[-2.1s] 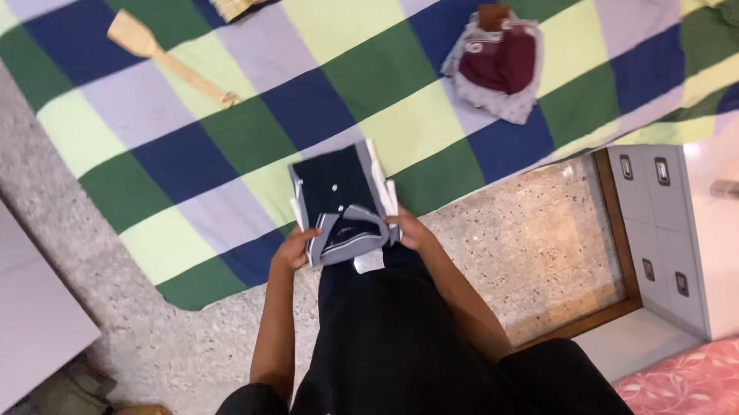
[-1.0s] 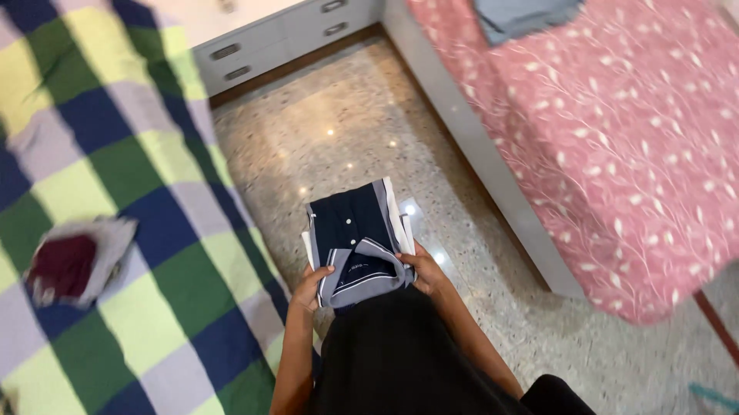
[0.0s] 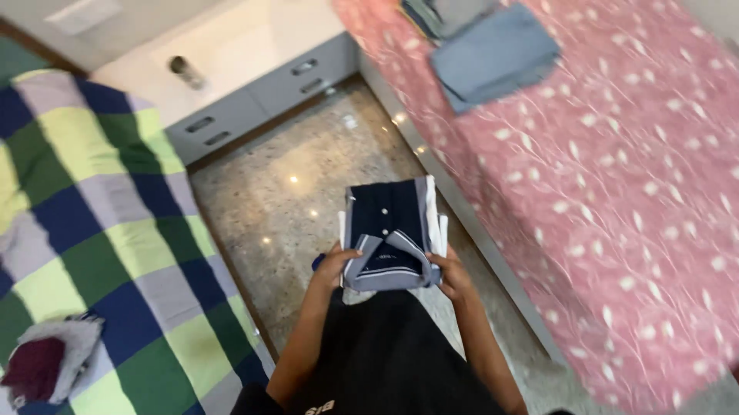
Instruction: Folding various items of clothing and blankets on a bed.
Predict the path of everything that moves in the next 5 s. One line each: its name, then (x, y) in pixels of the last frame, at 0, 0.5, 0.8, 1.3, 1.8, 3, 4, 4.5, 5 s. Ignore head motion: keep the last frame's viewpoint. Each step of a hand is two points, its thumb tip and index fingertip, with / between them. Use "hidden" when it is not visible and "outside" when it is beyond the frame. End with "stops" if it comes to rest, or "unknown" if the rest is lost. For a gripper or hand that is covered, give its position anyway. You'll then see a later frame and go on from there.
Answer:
folded navy polo shirt with grey collar: (390, 234) (306, 184) (257, 166) (281, 111) (380, 23) (445, 11) (431, 7) (426, 13) (409, 12)
stack of folded grey, mint and yellow shirts: (445, 14) (445, 14) (445, 14) (445, 14) (445, 14) (445, 14) (431, 9) (426, 16) (413, 15)
left hand: (359, 254)/(360, 241) (280, 207)/(285, 193) (235, 190)/(238, 183) (257, 128)/(260, 125) (349, 27)/(356, 23) outside (408, 4)/(406, 13) (405, 3)/(407, 7) (386, 4)/outside
right hand: (426, 256)/(427, 234) (343, 194)/(342, 178) (288, 171)/(287, 155) (309, 117)/(312, 104) (390, 50)/(411, 45) (448, 31)/(467, 45) (442, 3)/(465, 20) (438, 21)/(467, 35) (421, 19)/(444, 38)

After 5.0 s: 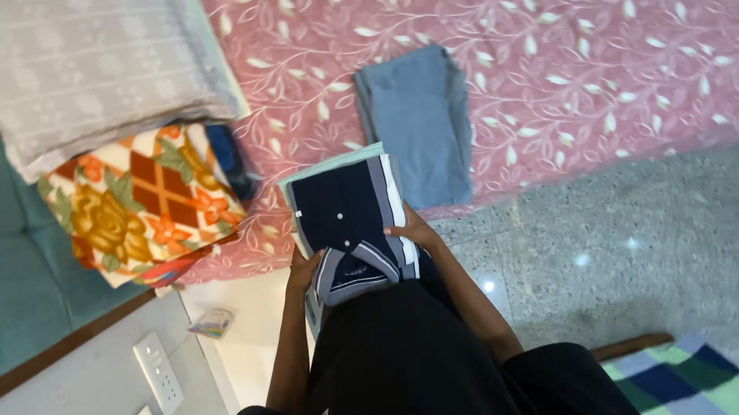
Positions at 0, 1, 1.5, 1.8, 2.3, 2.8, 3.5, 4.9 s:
folded navy polo shirt with grey collar: (346, 227) (464, 344) outside outside outside outside outside outside
stack of folded grey, mint and yellow shirts: (339, 216) (476, 337) outside outside outside outside outside outside
green, navy and yellow checked bedsheet: (676, 378) (676, 378) (676, 378) (676, 378) (676, 378) (676, 378) (676, 378) outside
left hand: (324, 250)/(309, 230) (430, 306)/(444, 289) outside outside outside outside outside outside
right hand: (384, 231)/(391, 193) (468, 405)/(494, 385) outside outside outside outside outside outside

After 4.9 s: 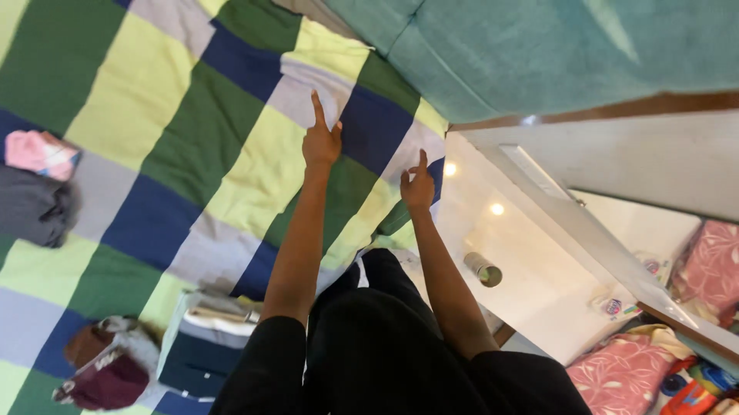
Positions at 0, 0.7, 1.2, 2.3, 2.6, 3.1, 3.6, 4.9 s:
green, navy and yellow checked bedsheet: (173, 184) (205, 132) (155, 199) (32, 379) stops
left hand: (340, 126)/(309, 92) (363, 83)/(359, 86) (341, 211)/(326, 189) outside outside outside outside outside
right hand: (405, 173)/(424, 149) (419, 143)/(422, 143) (359, 192)/(358, 164) outside outside outside outside outside

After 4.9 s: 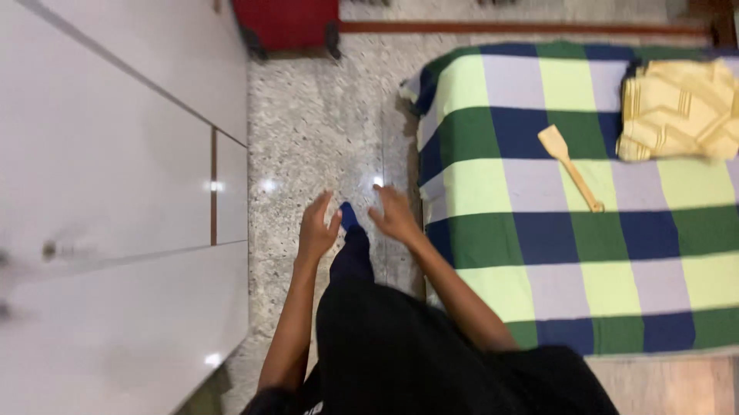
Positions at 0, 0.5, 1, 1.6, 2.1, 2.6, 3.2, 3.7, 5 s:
green, navy and yellow checked bedsheet: (600, 202) (600, 202) (600, 202) (600, 202) (600, 202) (600, 202) (600, 202) (600, 202) outside
left hand: (339, 213)/(331, 193) (359, 48)/(356, 23) outside outside outside outside outside outside outside
right hand: (370, 210)/(375, 186) (385, 67)/(395, 56) outside outside outside outside outside outside outside

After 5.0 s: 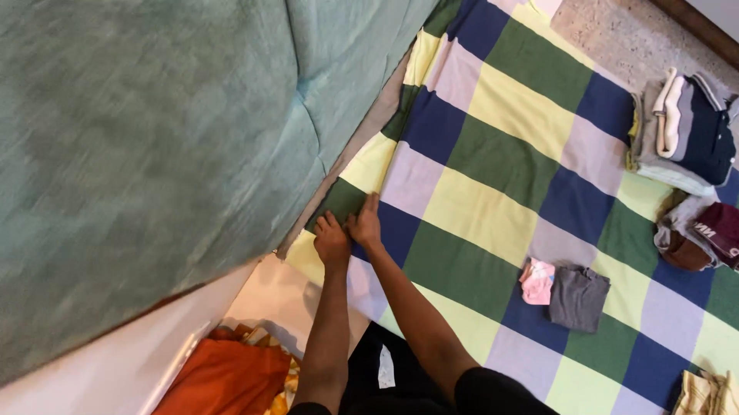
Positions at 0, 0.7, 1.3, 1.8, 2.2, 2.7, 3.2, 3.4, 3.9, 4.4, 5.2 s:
green, navy and yellow checked bedsheet: (543, 231) (518, 217) (504, 218) (510, 219) (501, 216) (493, 228) (515, 228) (665, 336) stops
left hand: (346, 220)/(329, 208) (313, 239)/(306, 247) (300, 249)/(292, 257) (273, 253)/(270, 264) (279, 259)/(254, 268) (288, 259)/(292, 274) (278, 264)/(277, 269) (317, 275)/(292, 265) (396, 329)/(385, 300) outside/(534, 397) outside
right hand: (350, 212)/(372, 191) (321, 217)/(323, 210) (321, 204)/(324, 203) (316, 208)/(316, 208) (315, 246)/(321, 239) (313, 246)/(318, 247) (364, 274)/(357, 259) (424, 327)/(432, 303) (415, 392)/(419, 375) (521, 410)/(527, 397) outside

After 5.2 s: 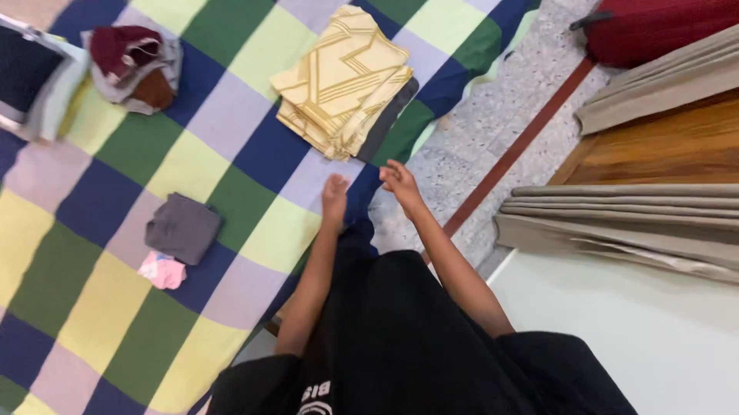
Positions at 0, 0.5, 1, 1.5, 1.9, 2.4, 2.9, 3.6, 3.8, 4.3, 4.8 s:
folded yellow patterned sheet bundled with dark cloth: (344, 84) (348, 92) (346, 94) (365, 130) (338, 211) (315, 322) (260, 381) outside outside outside outside
left hand: (347, 181)/(338, 174) (337, 130)/(324, 136) (344, 123)/(336, 132) (369, 160)/(359, 161) (349, 244)/(340, 240) (343, 349)/(331, 347) (290, 392)/(284, 390) outside outside outside (142, 399)/(126, 413)
right hand: (383, 172)/(388, 161) (389, 107)/(405, 97) (377, 75)/(380, 69) (397, 107)/(387, 103) (358, 185)/(343, 178) (318, 299)/(297, 294) (246, 361)/(232, 359) (124, 402)/(119, 395) outside/(69, 410) (110, 414)/outside (141, 387)/(121, 391)

